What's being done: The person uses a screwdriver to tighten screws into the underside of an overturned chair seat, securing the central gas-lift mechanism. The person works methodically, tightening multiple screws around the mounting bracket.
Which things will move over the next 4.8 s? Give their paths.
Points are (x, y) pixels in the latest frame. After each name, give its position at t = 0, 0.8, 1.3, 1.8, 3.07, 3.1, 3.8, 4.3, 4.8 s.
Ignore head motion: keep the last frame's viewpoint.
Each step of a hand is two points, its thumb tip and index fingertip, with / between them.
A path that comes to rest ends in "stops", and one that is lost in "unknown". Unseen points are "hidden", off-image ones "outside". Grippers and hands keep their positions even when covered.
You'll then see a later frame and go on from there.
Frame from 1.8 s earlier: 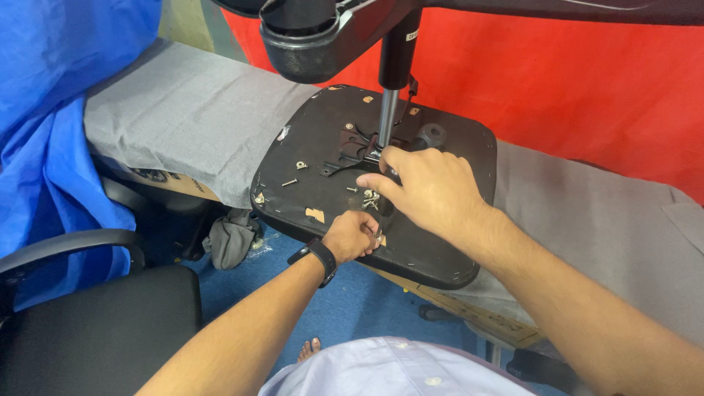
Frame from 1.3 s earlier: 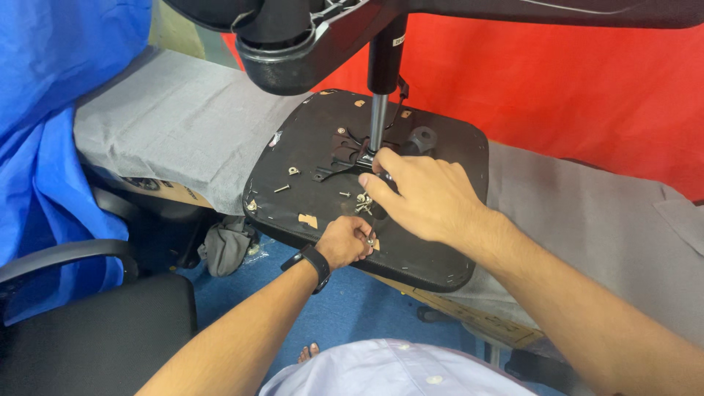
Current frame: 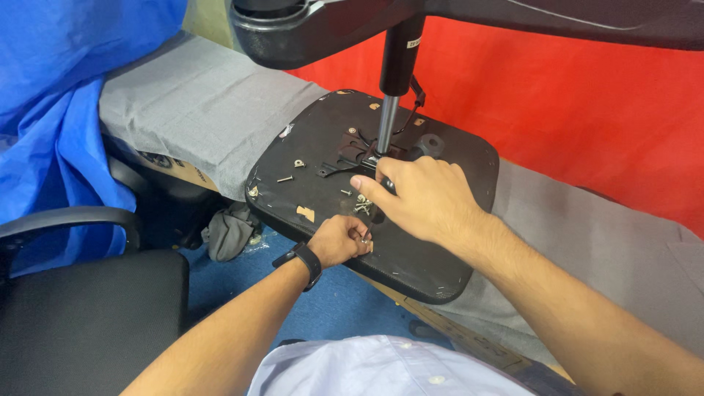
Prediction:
black-handled screwdriver: (377, 211) (364, 205) (357, 204) (358, 206) (355, 206) stops
right hand: (368, 190)/(394, 198) (367, 172)/(372, 171) (356, 174)/(370, 159) (358, 172)/(368, 167) (356, 181)/(367, 167) (356, 182)/(365, 165) (353, 183)/(368, 179) (353, 183)/(364, 171) (353, 182)/(362, 169)

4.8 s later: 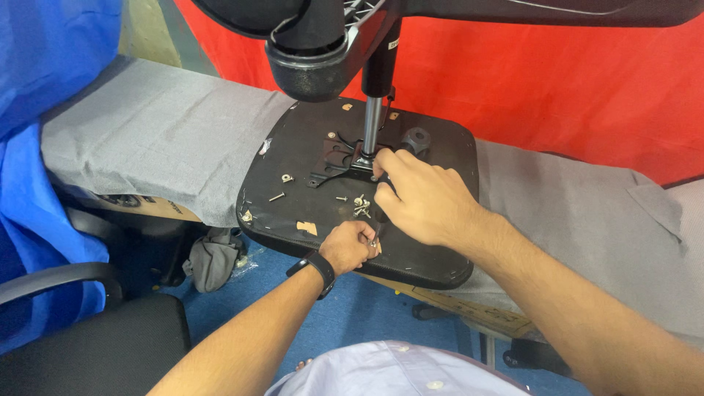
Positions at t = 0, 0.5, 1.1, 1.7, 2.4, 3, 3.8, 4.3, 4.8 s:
right hand: (379, 188)/(380, 173) (374, 184)/(380, 173) (372, 190)/(389, 185) (374, 192)/(400, 192) (378, 191)/(382, 170) (384, 197)/(384, 177) (385, 198)/(385, 174) (374, 189)/(381, 175) (373, 182)/(379, 169)

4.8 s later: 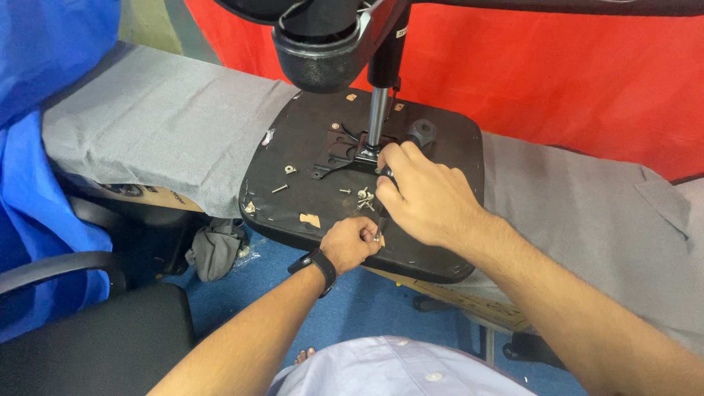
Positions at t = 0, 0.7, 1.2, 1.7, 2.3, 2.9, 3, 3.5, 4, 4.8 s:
right hand: (376, 179)/(382, 165) (381, 192)/(399, 190) (388, 179)/(399, 180) (383, 178)/(393, 169) (379, 176)/(385, 169) (379, 179)/(394, 178) (387, 180)/(388, 158) (379, 180)/(380, 170) (379, 179)/(394, 177) (391, 177)/(391, 165)

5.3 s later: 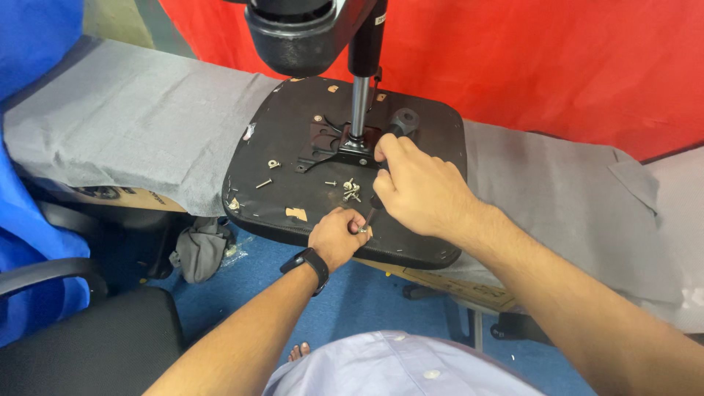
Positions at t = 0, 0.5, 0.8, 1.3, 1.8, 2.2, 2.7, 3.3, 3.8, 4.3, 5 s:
right hand: (380, 173)/(384, 156) (383, 172)/(383, 158) (371, 177)/(390, 183) (361, 171)/(383, 173) (355, 177)/(375, 169) (351, 182)/(373, 177) (346, 188)/(372, 182) (376, 169)/(385, 166) (377, 176)/(384, 158) (373, 171)/(378, 156) (374, 173)/(380, 166)

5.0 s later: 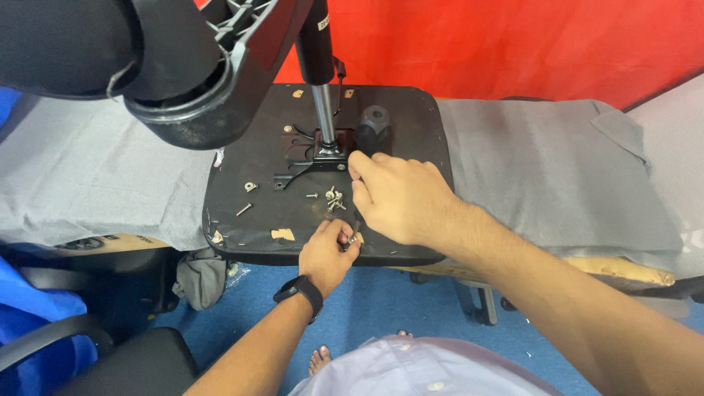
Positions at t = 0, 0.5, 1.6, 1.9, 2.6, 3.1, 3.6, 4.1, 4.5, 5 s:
right hand: (358, 186)/(363, 176) (355, 182)/(366, 176) (349, 196)/(370, 192) (356, 188)/(356, 171) (351, 188)/(371, 185) (353, 194)/(373, 188) (347, 197)/(368, 193) (347, 192)/(366, 188) (344, 196)/(365, 190) (340, 195)/(362, 192)

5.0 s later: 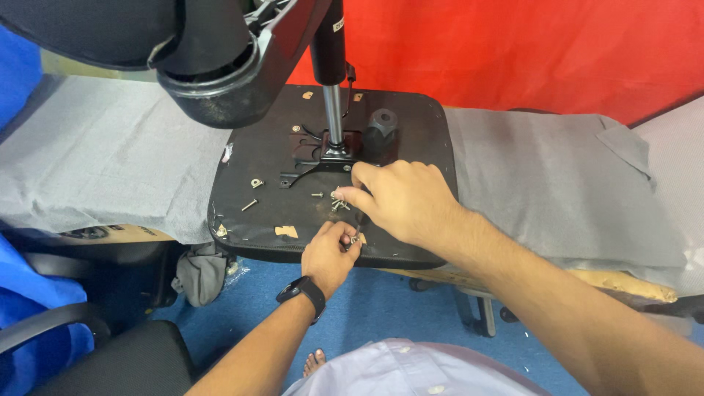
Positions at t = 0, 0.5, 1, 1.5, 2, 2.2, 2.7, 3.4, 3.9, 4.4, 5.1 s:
right hand: (347, 197)/(368, 195) (356, 196)/(376, 192) (352, 193)/(371, 191) (365, 195)/(376, 190) (363, 195)/(376, 189) (357, 191)/(359, 174) (359, 192)/(368, 186) (363, 196)/(368, 178) (359, 198)/(358, 177) (368, 193)/(367, 173) (362, 202)/(380, 191)

